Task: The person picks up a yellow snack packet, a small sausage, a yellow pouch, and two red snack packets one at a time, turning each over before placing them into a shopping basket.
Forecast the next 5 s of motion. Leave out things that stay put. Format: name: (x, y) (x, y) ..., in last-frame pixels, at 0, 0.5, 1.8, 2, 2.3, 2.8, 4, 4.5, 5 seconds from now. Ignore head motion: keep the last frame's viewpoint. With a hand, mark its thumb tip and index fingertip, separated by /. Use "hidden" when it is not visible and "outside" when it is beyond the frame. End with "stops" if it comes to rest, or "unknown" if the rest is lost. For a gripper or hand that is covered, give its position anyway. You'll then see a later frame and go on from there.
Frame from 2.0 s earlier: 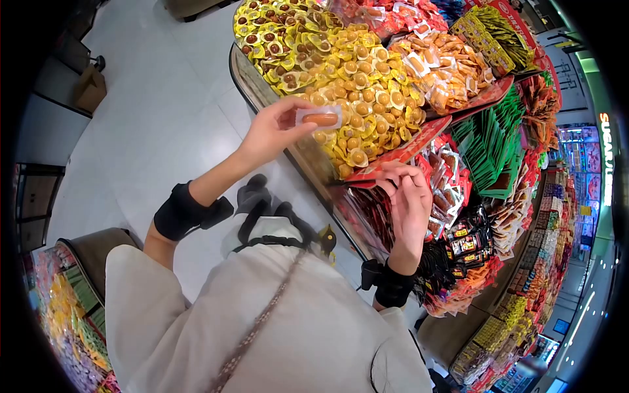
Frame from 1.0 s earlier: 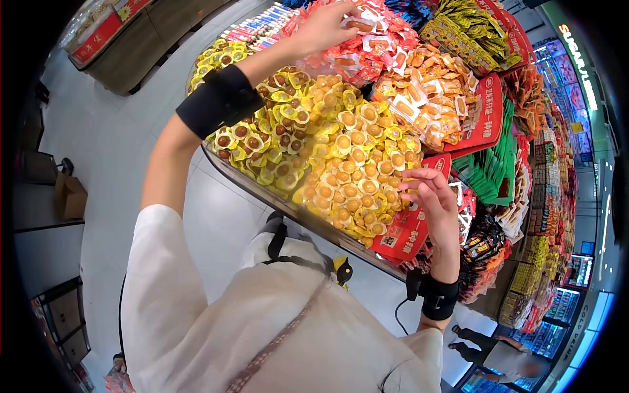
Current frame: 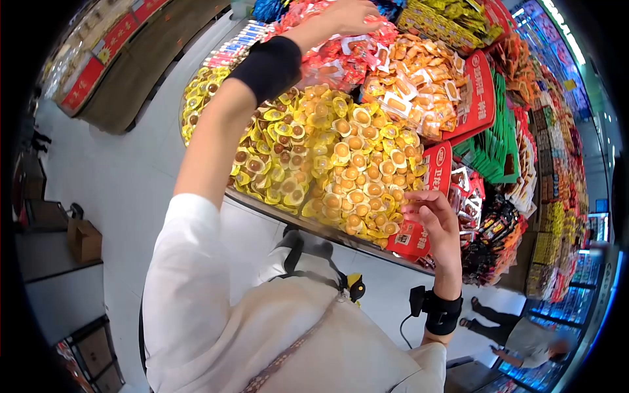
small sausage in clear wrapper: (372, 19) (351, 29) hidden hidden hidden hidden hidden hidden hidden
left hand: (383, 25)/(373, 20) (352, 85)/(356, 68) (471, 288)/(477, 276) (488, 291)/(494, 281) (508, 281)/(510, 272) (527, 269)/(528, 261) (534, 225)/(533, 221) (537, 203)/(535, 199) (532, 190)/(530, 187)
right hand: (422, 210)/(418, 197) (468, 246)/(461, 236) (477, 330)/(477, 325) (481, 329)/(481, 324) (497, 310)/(495, 306) (520, 288)/(517, 284) (538, 241)/(535, 239) (542, 215)/(540, 213) (536, 192)/(533, 191)

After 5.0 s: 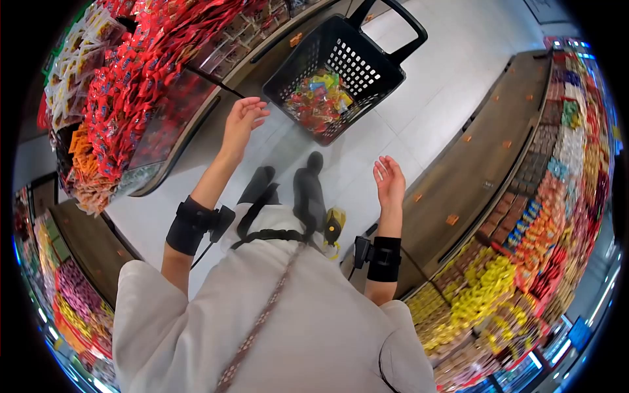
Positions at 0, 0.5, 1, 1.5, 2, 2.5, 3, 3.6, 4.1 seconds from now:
clear packet of orange lotus root snack: hidden hidden hidden hidden hidden hidden hidden (333, 78) (344, 39)
left hand: (257, 108)/(258, 99) (260, 100)/(259, 93) (251, 94)/(252, 89) (273, 87)/(273, 83) (290, 76)/(290, 75) (286, 74)/(287, 72) (286, 77)/(287, 74) (304, 65)/(305, 63) (317, 37)/(314, 27)
right hand: (392, 162)/(386, 157) (381, 122)/(375, 120) (328, 105)/(323, 106) (324, 96)/(321, 98) (327, 89)/(327, 91) (317, 90)/(319, 90) (316, 94)/(318, 92) (333, 77)/(334, 77) (364, 35)/(366, 38)

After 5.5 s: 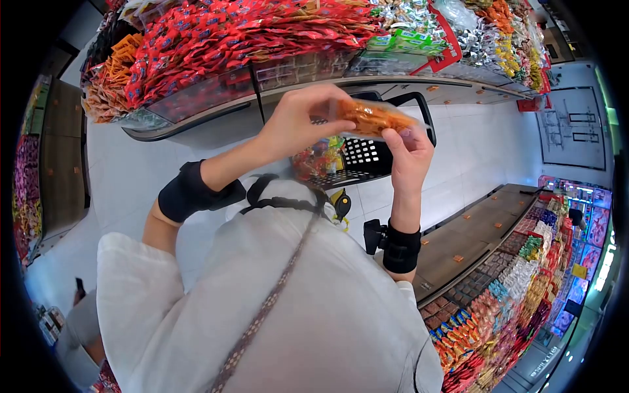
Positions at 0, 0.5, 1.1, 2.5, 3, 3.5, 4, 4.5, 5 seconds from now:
clear packet of orange lotus root snack: (376, 117) (360, 146) (356, 160) (368, 151) (367, 154) (365, 157) (366, 157) (351, 150) (308, 154)
left hand: (346, 127)/(352, 106) (328, 153)/(324, 155) (335, 143)/(343, 132) (356, 130)/(358, 125) (353, 127)/(358, 128) (354, 129)/(360, 127) (357, 130)/(362, 128) (346, 153)/(344, 136) (299, 157)/(293, 147)
right hand: (387, 130)/(391, 111) (411, 132)/(390, 122) (376, 138)/(370, 135) (382, 153)/(378, 137) (385, 152)/(378, 134) (385, 153)/(379, 135) (386, 154)/(380, 135) (359, 158)/(360, 149) (311, 157)/(310, 142)

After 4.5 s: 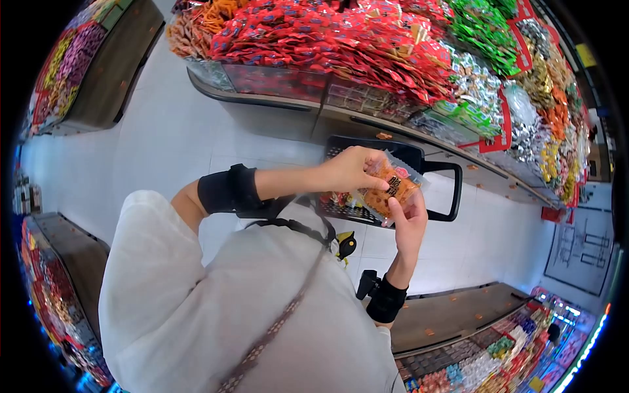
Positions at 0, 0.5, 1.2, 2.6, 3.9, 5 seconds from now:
clear packet of orange lotus root snack: (390, 187) (352, 174) (230, 153) (153, 93) (176, 44) (176, 37)
left hand: (385, 187)/(389, 173) (344, 173)/(342, 162) (221, 161)/(223, 148) (144, 98)/(145, 87) (182, 34)/(187, 31) (189, 30)/(194, 29)
right hand: (394, 196)/(397, 190) (352, 178)/(356, 165) (243, 162)/(242, 143) (160, 92)/(164, 88) (173, 48)/(175, 49) (179, 36)/(180, 31)

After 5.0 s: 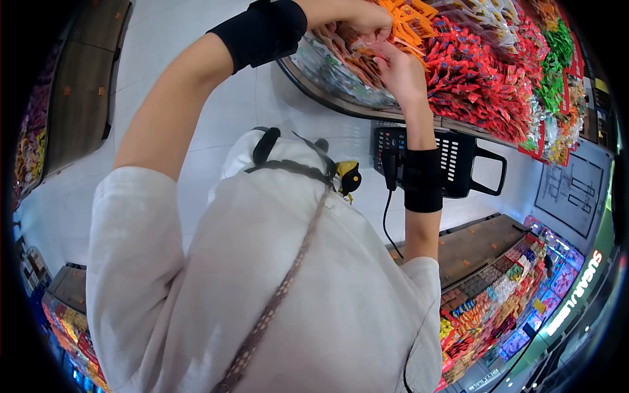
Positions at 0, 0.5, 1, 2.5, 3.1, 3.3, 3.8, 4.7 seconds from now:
left hand: (368, 38)/(377, 41) (369, 40)/(376, 43) (367, 40)/(374, 42) (369, 46)/(369, 45) (374, 56)/(374, 51) (382, 59)/(383, 55) (383, 59)/(382, 57) (469, 195)/(477, 188)
right hand: (379, 58)/(378, 47) (367, 58)/(366, 48) (364, 57)/(366, 55) (430, 104)/(427, 96) (410, 138)/(408, 131) (414, 145)/(412, 138) (431, 177)/(430, 170) (441, 235)/(440, 230)

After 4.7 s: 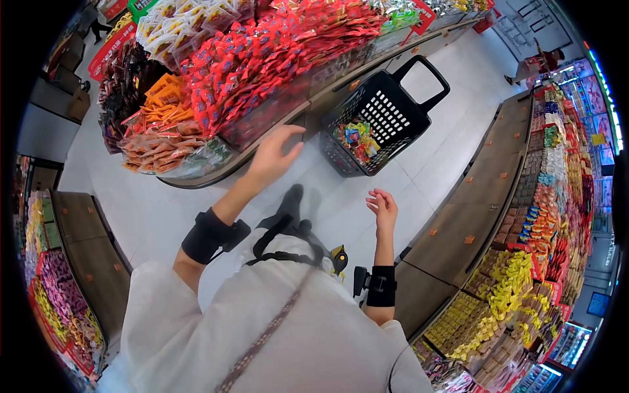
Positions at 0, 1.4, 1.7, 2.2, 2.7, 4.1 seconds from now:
left hand: (300, 145)/(301, 129) (356, 103)/(355, 95) (367, 110)/(364, 103) (386, 129)/(380, 123) (382, 138)/(377, 133) (372, 136)/(369, 131)
right hand: (379, 195)/(375, 190) (401, 135)/(397, 135) (409, 136)/(405, 136) (410, 141)/(406, 141) (394, 151)/(391, 150) (377, 143)/(374, 144)

